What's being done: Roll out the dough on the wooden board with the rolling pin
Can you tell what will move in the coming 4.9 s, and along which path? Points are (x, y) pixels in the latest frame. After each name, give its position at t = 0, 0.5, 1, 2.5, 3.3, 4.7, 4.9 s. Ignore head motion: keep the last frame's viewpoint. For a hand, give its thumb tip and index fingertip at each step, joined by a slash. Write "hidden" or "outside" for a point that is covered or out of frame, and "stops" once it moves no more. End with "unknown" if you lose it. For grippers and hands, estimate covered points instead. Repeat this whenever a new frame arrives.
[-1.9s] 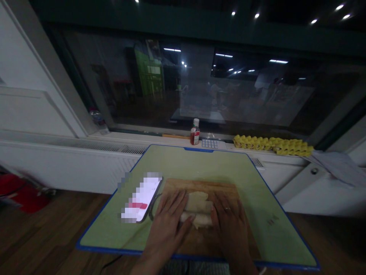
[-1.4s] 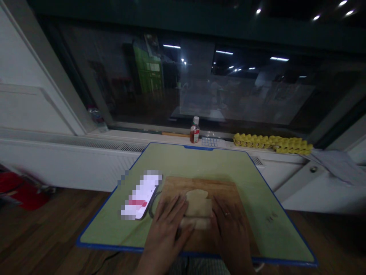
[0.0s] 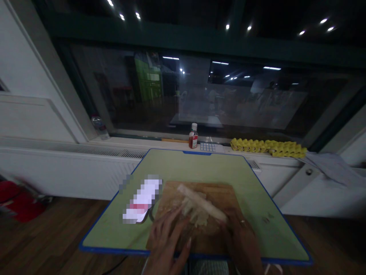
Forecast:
wooden rolling pin: (205, 205) (218, 186) (218, 187) (205, 195) (197, 205) (197, 220) (196, 208)
left hand: (184, 235)/(191, 217) (207, 224)/(202, 200) (202, 222)/(203, 201) (201, 227)/(209, 213) (185, 200)/(182, 189) (183, 234)/(183, 208) (186, 206)/(185, 190)
right hand: (222, 220)/(222, 213) (224, 201)/(224, 195) (224, 204)/(224, 199) (217, 209)/(215, 203) (214, 206)/(211, 192) (215, 224)/(215, 203) (213, 204)/(208, 196)

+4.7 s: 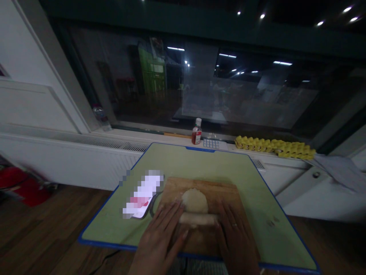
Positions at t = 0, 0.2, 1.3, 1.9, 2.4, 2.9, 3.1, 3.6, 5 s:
wooden rolling pin: (198, 219) (197, 206) (197, 209) (197, 208) (199, 223) (197, 210) (199, 221) (197, 207) (198, 219)
left hand: (184, 233)/(185, 206) (188, 204)/(187, 187) (188, 206)/(185, 189) (188, 202)/(186, 185) (187, 231)/(187, 205) (187, 205)/(187, 188) (188, 227)/(189, 203) (189, 200)/(189, 183) (187, 220)/(190, 198)
right hand: (217, 224)/(218, 203) (215, 203)/(211, 194) (215, 208)/(211, 196) (213, 205)/(210, 193) (215, 231)/(218, 208) (213, 206)/(209, 196) (217, 225)/(215, 206) (214, 202)/(208, 193) (215, 221)/(215, 201)

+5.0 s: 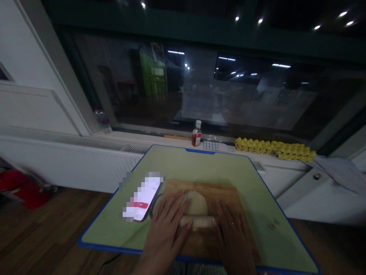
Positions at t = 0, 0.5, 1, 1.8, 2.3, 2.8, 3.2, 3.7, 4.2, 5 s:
wooden rolling pin: (198, 222) (199, 221) (197, 221) (197, 221) (195, 214) (195, 215) (194, 225) (196, 215) (193, 228) (193, 228)
left hand: (187, 223)/(190, 201) (186, 229)/(191, 209) (183, 227)/(186, 203) (181, 220)/(186, 210) (184, 214)/(186, 194) (183, 203)/(182, 188) (182, 223)/(183, 202) (185, 200)/(183, 188) (181, 232)/(183, 210) (180, 231)/(183, 211)
right hand: (215, 223)/(215, 203) (211, 227)/(212, 208) (211, 230)/(212, 210) (215, 228)/(212, 215) (215, 205)/(210, 196) (214, 203)/(209, 196) (213, 219)/(210, 202) (214, 203)/(208, 196) (212, 226)/(210, 207) (212, 227)/(210, 207)

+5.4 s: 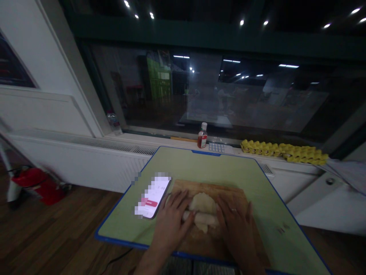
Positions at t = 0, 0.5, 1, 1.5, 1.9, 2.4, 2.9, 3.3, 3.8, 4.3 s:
wooden rolling pin: (201, 218) (202, 219) (201, 224) (202, 212) (202, 215) (204, 226) (206, 214) (205, 210) (202, 201) (203, 196)
left hand: (192, 211)/(194, 199) (191, 213)/(194, 201) (191, 225)/(195, 207) (204, 212)/(206, 198) (201, 221)/(207, 203) (202, 243)/(207, 217) (210, 221)/(209, 196) (213, 218)/(211, 195) (200, 206)/(199, 186) (199, 200)/(194, 182)
right hand: (220, 212)/(214, 200) (220, 215)/(215, 201) (221, 221)/(215, 205) (220, 204)/(216, 196) (212, 219)/(209, 202) (206, 260)/(211, 231) (201, 244)/(207, 219) (202, 238)/(208, 214) (204, 212)/(207, 195) (206, 201)/(208, 187)

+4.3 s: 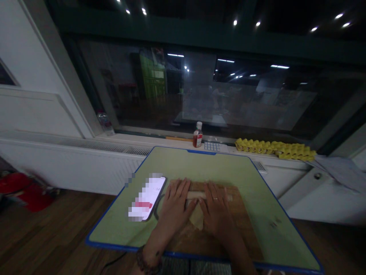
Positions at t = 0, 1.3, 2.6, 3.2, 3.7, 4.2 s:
wooden rolling pin: (198, 196) (198, 198) (200, 209) (199, 200) (200, 206) (233, 189)
left hand: (195, 199)/(190, 182) (197, 208)/(194, 188) (194, 234)/(193, 205) (196, 210)/(193, 190) (193, 218)/(193, 194) (200, 234)/(203, 206)
right hand: (201, 200)/(204, 186) (204, 206)/(204, 190) (212, 232)/(208, 212) (209, 211)/(206, 194) (210, 215)/(208, 206) (226, 206)/(224, 206)

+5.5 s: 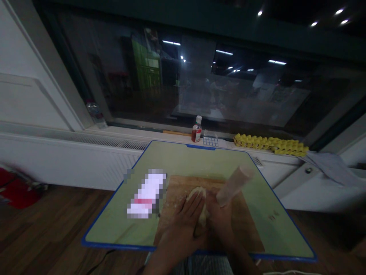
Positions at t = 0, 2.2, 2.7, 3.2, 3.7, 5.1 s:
wooden rolling pin: (230, 189) (270, 246) (267, 243) (214, 234) (244, 236) (234, 216)
flat piece of dough: (197, 205) (200, 206) (207, 196) (217, 204) (226, 210) (215, 216)
left hand: (199, 228)/(207, 198) (200, 199)/(200, 187) (205, 189)/(203, 178) (216, 195)/(213, 197) (220, 203)/(218, 218) (208, 195)/(208, 210)
right hand: (209, 191)/(211, 199) (243, 208)/(237, 218) (239, 207)/(235, 217) (219, 214)/(216, 212) (230, 211)/(225, 212) (227, 204)/(224, 208)

